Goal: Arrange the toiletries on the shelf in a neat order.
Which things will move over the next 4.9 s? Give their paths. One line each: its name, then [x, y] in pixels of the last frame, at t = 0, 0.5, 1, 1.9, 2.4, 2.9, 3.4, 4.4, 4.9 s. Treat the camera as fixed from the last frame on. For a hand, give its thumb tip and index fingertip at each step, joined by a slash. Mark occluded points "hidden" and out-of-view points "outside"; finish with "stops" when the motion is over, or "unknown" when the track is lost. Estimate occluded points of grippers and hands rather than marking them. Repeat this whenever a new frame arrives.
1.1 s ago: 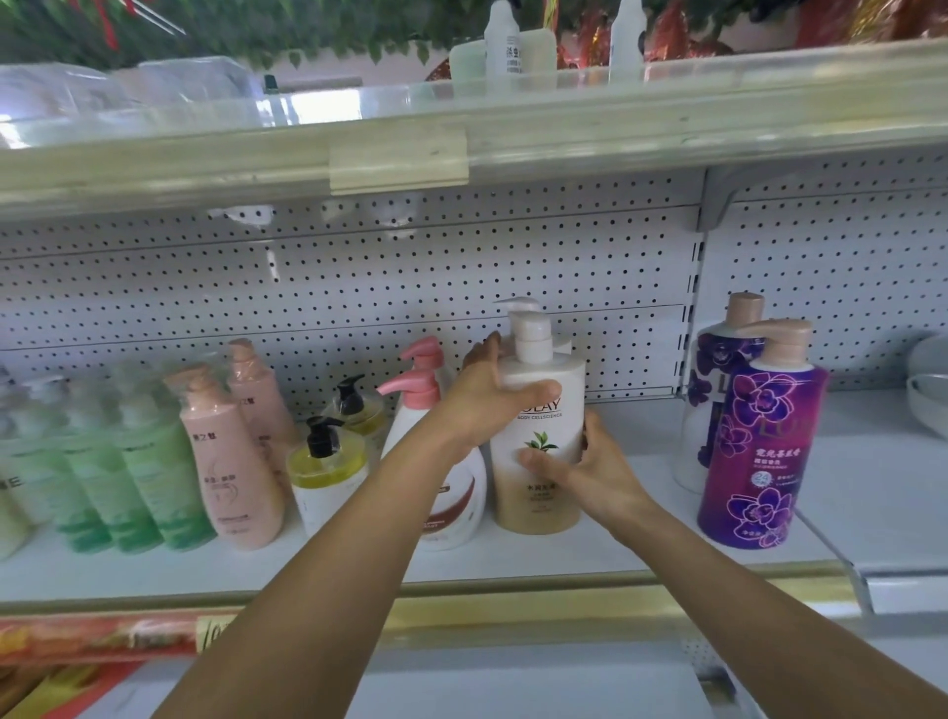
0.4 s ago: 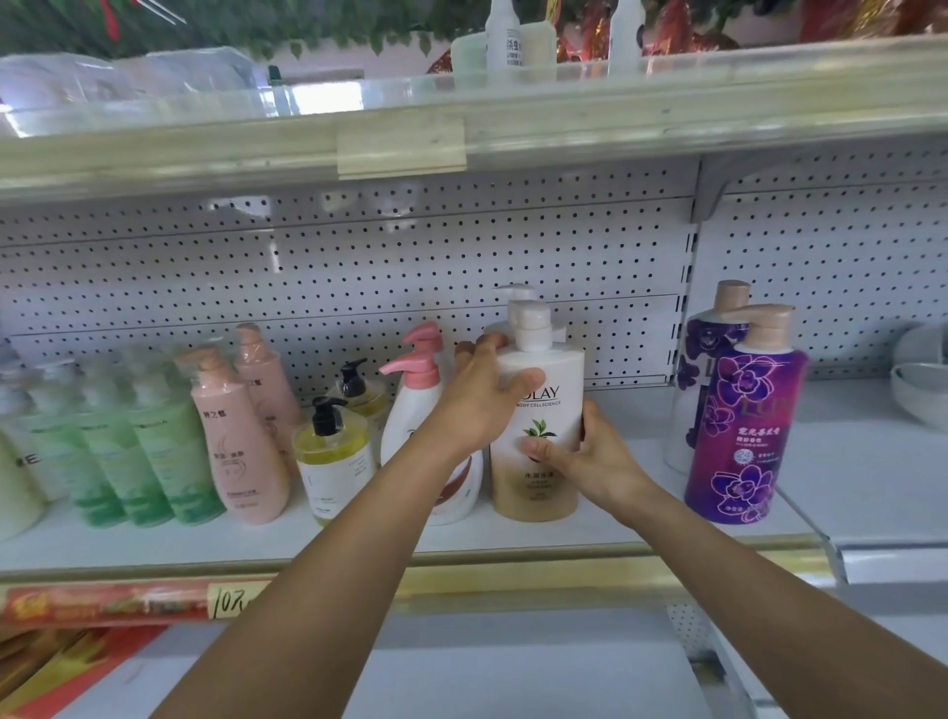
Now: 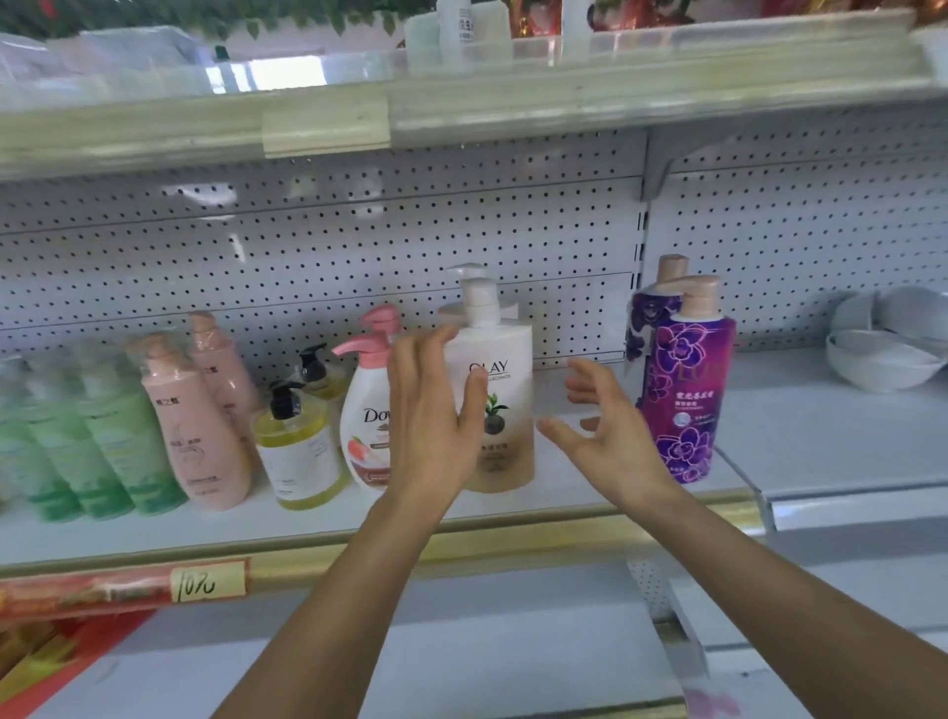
magenta Lux pump bottle: [686, 393] [686, 393] [647, 399] [597, 393] [581, 384] [581, 386] [581, 388] [592, 390] [593, 392]
white Lux bottle with purple flowers: [647, 348] [647, 348] [647, 348] [647, 348] [673, 362] [688, 379] [680, 378] [693, 379] [693, 379]
left hand: [475, 366]/[453, 325] [558, 402]/[547, 337] [526, 396]/[530, 338] [652, 464]/[552, 392] [628, 448]/[553, 400] [626, 445]/[554, 401] [627, 446]/[557, 406] [514, 371]/[462, 312] [510, 367]/[466, 315]
right hand: [537, 417]/[566, 355] [671, 412]/[756, 353] [613, 426]/[667, 392] [651, 405]/[713, 359] [636, 414]/[676, 369] [655, 435]/[690, 389] [654, 437]/[691, 389] [556, 360]/[592, 316] [564, 355]/[594, 313]

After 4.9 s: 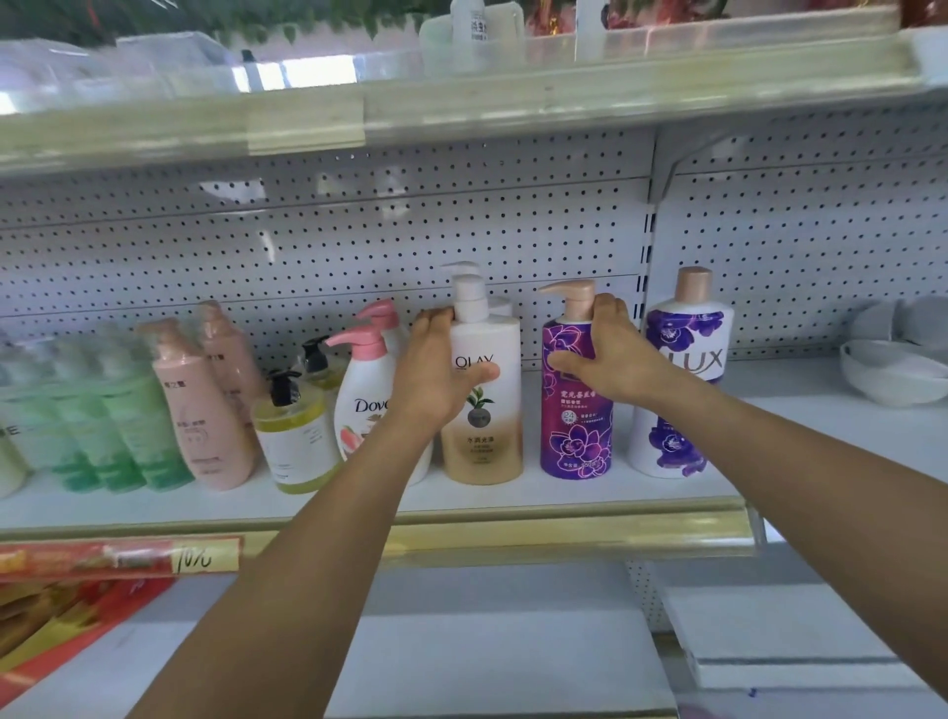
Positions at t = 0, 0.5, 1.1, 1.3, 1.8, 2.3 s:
left hand: [497, 364]/[457, 312] [498, 364]/[456, 312] [600, 379]/[552, 300] [623, 344]/[532, 287] [618, 361]/[552, 312] [623, 364]/[538, 302]
right hand: [551, 354]/[585, 313] [550, 357]/[580, 316] [666, 360]/[735, 312] [643, 359]/[714, 311] [649, 372]/[698, 341] [644, 371]/[698, 339]

